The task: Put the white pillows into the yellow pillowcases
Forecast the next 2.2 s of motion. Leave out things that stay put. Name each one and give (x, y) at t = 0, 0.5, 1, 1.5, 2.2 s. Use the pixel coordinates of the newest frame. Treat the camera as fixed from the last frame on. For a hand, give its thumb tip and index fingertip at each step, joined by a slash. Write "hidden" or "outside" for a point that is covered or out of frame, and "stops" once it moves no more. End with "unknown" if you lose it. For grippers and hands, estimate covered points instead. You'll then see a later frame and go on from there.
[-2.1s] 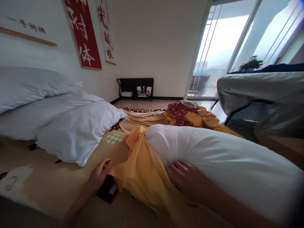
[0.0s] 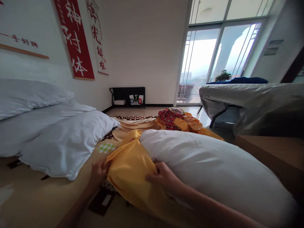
yellow pillowcase: (133, 172) (138, 172) (132, 172) (131, 176) (123, 155)
left hand: (112, 161)/(112, 165) (112, 155)/(113, 156) (103, 166)/(101, 167) (117, 177)/(116, 176) (120, 164)/(122, 170)
right hand: (146, 180)/(148, 179) (167, 183)/(162, 180) (162, 178)/(160, 178) (118, 168)/(116, 167) (125, 168)/(124, 170)

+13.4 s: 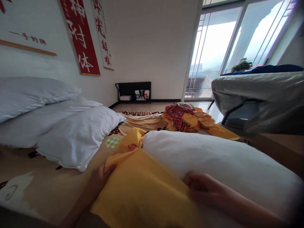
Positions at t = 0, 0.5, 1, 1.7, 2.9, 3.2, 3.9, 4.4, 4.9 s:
yellow pillowcase: (140, 187) (133, 180) (123, 165) (118, 167) (114, 163) (119, 167) (118, 165) (127, 142) (127, 141)
white pillow: (214, 168) (204, 169) (220, 155) (212, 157) (212, 155) (222, 157) (218, 156) (233, 155) (231, 153)
left hand: (116, 164)/(113, 171) (112, 171)/(112, 181) (102, 146)/(101, 155) (128, 129)/(127, 124) (128, 127)/(125, 129) (139, 133)/(135, 136) (137, 125)/(138, 124) (164, 132)/(166, 128) (169, 130)/(170, 134)
right hand: (187, 195)/(187, 197) (180, 137)/(181, 134) (192, 108)/(198, 109) (187, 160)/(180, 146) (139, 156)/(134, 139) (140, 154)/(139, 138) (154, 155)/(146, 141) (159, 143)/(156, 138) (164, 125)/(157, 111)

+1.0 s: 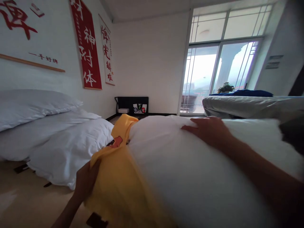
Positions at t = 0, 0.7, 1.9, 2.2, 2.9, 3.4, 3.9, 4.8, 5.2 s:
yellow pillowcase: (119, 181) (115, 182) (111, 177) (116, 180) (115, 179) (125, 155) (125, 154) (131, 155) (132, 162)
white pillow: (204, 168) (197, 170) (199, 169) (206, 170) (203, 169) (216, 169) (213, 166) (213, 171) (216, 176)
left hand: (100, 159)/(98, 169) (127, 142)/(125, 137) (127, 140)/(124, 143) (137, 146)/(133, 149) (135, 139)/(135, 138) (159, 146)/(161, 142) (163, 144)/(164, 148) (114, 121)/(114, 123) (120, 125)/(121, 118)
right hand: (181, 126)/(187, 127) (178, 173)/(172, 159) (136, 170)/(132, 152) (137, 167)/(136, 151) (150, 169)/(143, 154) (154, 157)/(152, 152) (159, 140)/(153, 127) (177, 144)/(167, 140) (178, 152)/(170, 150)

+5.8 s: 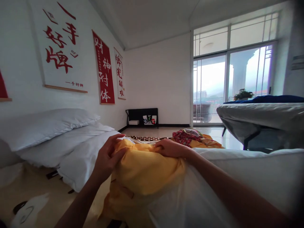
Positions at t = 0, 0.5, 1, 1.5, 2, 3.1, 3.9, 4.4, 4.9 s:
yellow pillowcase: (143, 174) (146, 172) (144, 166) (140, 166) (138, 167) (139, 170) (139, 168) (138, 165) (138, 165)
left hand: (127, 148)/(122, 134) (127, 157)/(125, 155) (125, 148)/(123, 149) (135, 139)/(133, 140) unknown
right hand: (156, 150)/(154, 150) (172, 142)/(173, 146) (177, 140)/(179, 145) (167, 144)/(163, 142) (136, 152)/(139, 153) (134, 158)/(136, 163) (138, 155)/(139, 158) (145, 159)/(144, 163) (144, 166)/(144, 169)

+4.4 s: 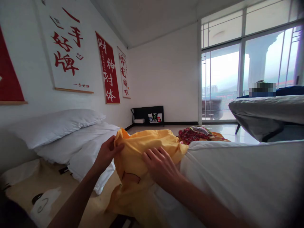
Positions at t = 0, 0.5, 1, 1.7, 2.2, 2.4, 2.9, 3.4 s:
yellow pillowcase: (140, 165) (140, 164) (141, 165) (140, 168) (141, 168) (141, 164) (140, 164) (144, 158)
left hand: (125, 145)/(121, 144) (127, 149)/(124, 145) (125, 157)/(126, 154) (126, 160)/(129, 153) (125, 158)/(123, 160) (121, 156)/(119, 154) (111, 147)/(109, 146) (115, 145)/(115, 141)
right hand: (148, 159)/(146, 163) (147, 166)/(147, 169) (133, 154)/(137, 160) (142, 169)/(144, 176) (145, 180)/(145, 184) (146, 170)/(148, 173) (158, 139)/(166, 144) (165, 133)/(172, 138)

